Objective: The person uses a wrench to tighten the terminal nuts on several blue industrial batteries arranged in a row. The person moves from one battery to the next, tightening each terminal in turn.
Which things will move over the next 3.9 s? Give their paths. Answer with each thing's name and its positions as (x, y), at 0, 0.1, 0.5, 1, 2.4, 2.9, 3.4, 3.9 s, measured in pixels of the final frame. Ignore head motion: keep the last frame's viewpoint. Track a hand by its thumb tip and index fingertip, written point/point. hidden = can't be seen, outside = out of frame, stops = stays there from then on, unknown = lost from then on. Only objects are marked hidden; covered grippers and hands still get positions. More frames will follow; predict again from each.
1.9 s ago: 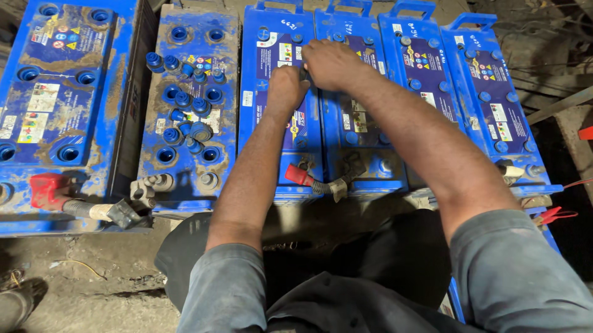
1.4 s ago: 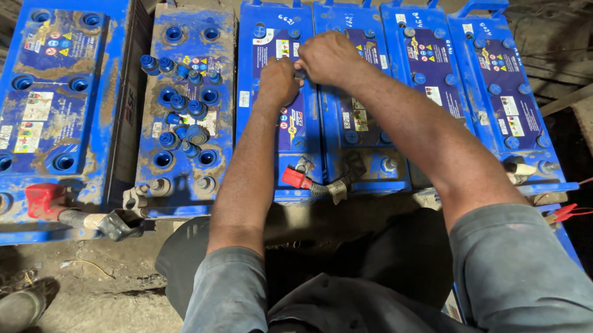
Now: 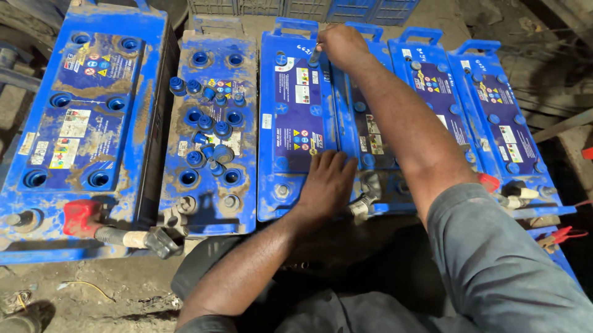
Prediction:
left hand: (345, 177)/(354, 158) (346, 176)/(352, 158) (347, 175)/(347, 167) (347, 175)/(345, 167) (342, 174)/(341, 168) stops
right hand: (319, 48)/(319, 42) (317, 47)/(318, 41) (314, 45)/(314, 41) (314, 36)/(307, 25) (307, 40)/(310, 36) (308, 38)/(309, 30) (312, 43)/(308, 37) (315, 47)/(324, 39)

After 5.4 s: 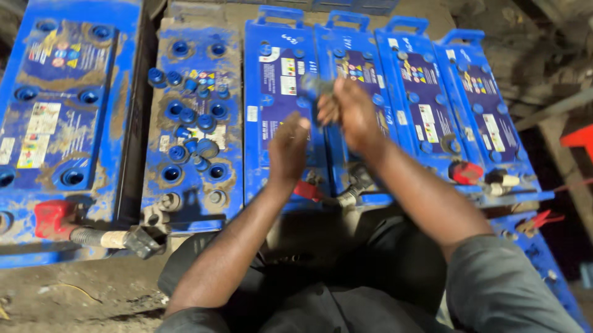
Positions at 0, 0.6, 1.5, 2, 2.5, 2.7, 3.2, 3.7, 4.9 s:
small metal wrench: (320, 88) (298, 60) (272, 26) (259, 35) (273, 31) (270, 31) (265, 32) (266, 32) hidden
left hand: (307, 122)/(310, 121) (251, 42)/(245, 38) (269, 9)/(264, 18) (256, 11)/(249, 12) (269, 12)/(270, 25) (274, 16)/(269, 18) (270, 23)/(261, 17) (272, 22)/(263, 19) (269, 28)/(257, 14)
right hand: (341, 83)/(328, 94) (329, 176)/(328, 169) (332, 171)/(333, 168) (331, 174)/(334, 167) (331, 173)/(333, 165) (331, 172)/(332, 166) stops

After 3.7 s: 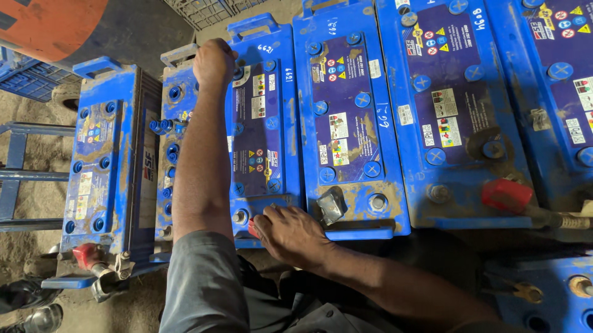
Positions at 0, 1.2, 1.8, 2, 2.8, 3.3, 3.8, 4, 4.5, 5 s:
small metal wrench: (235, 67) hidden (238, 68) (234, 68) (240, 68) (230, 72) (255, 60) hidden hidden hidden
left hand: (236, 55)/(228, 55) (240, 58)/(226, 50) (236, 57)/(227, 60) (234, 60)/(230, 53) (233, 68)/(226, 64) (223, 74)/(226, 64) (245, 50)/(239, 49) (245, 50)/(240, 48) (256, 36)/(252, 35) (267, 36)/(262, 35)
right hand: (257, 234)/(263, 223) (259, 235)/(265, 226) (258, 235)/(266, 229) (258, 237)/(264, 229) (258, 234)/(267, 226) (258, 240)/(268, 236) (258, 244)/(264, 233) (259, 244)/(265, 236) (258, 246)/(271, 242) (255, 239)/(266, 233)

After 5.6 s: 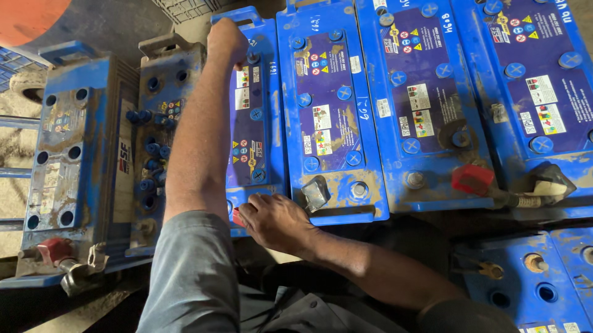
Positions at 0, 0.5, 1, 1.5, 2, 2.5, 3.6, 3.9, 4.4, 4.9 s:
left hand: (240, 52)/(237, 48) (251, 42)/(246, 35) (255, 33)/(247, 28) (253, 40)/(240, 23) (250, 35)/(240, 29) (261, 36)/(244, 33) (249, 33)/(248, 43) (244, 41)/(246, 47) (260, 35)/(245, 35) (250, 43)/(248, 32)

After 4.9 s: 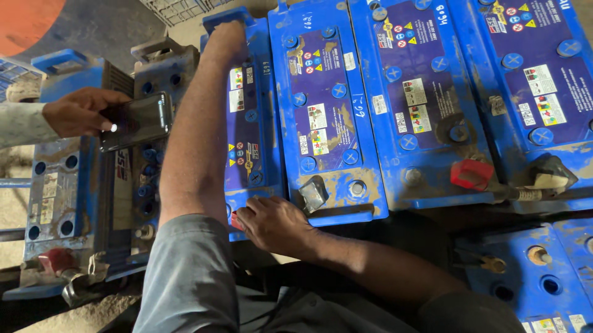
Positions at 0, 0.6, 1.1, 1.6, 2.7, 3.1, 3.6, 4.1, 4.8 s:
left hand: (240, 44)/(238, 33) (243, 53)/(233, 50) (239, 59)/(240, 66) (243, 57)/(242, 60) (241, 57)/(238, 51) (240, 50)/(237, 53) (239, 55)/(235, 48) (244, 56)/(239, 51) (245, 54)/(244, 56)

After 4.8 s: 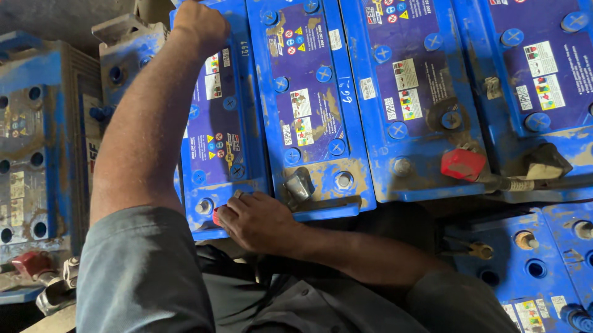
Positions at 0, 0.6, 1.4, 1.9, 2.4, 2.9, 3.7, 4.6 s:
small metal wrench: hidden hidden (215, 54) (293, 154) (292, 162) (290, 160) (297, 150) (300, 152)
left hand: (217, 33)/(216, 35) (218, 35)/(215, 36) (227, 62)/(216, 62) (290, 156)/(288, 151) (301, 162)/(296, 161) (298, 163)/(297, 155) (309, 151)/(308, 149) (316, 165)/(304, 154)
right hand: (220, 228)/(228, 217) (224, 228)/(231, 218) (225, 222)/(224, 207) (296, 156)/(292, 143) (292, 169)/(285, 163) (283, 167)/(291, 158) (287, 161)/(304, 149) (291, 152)/(311, 152)

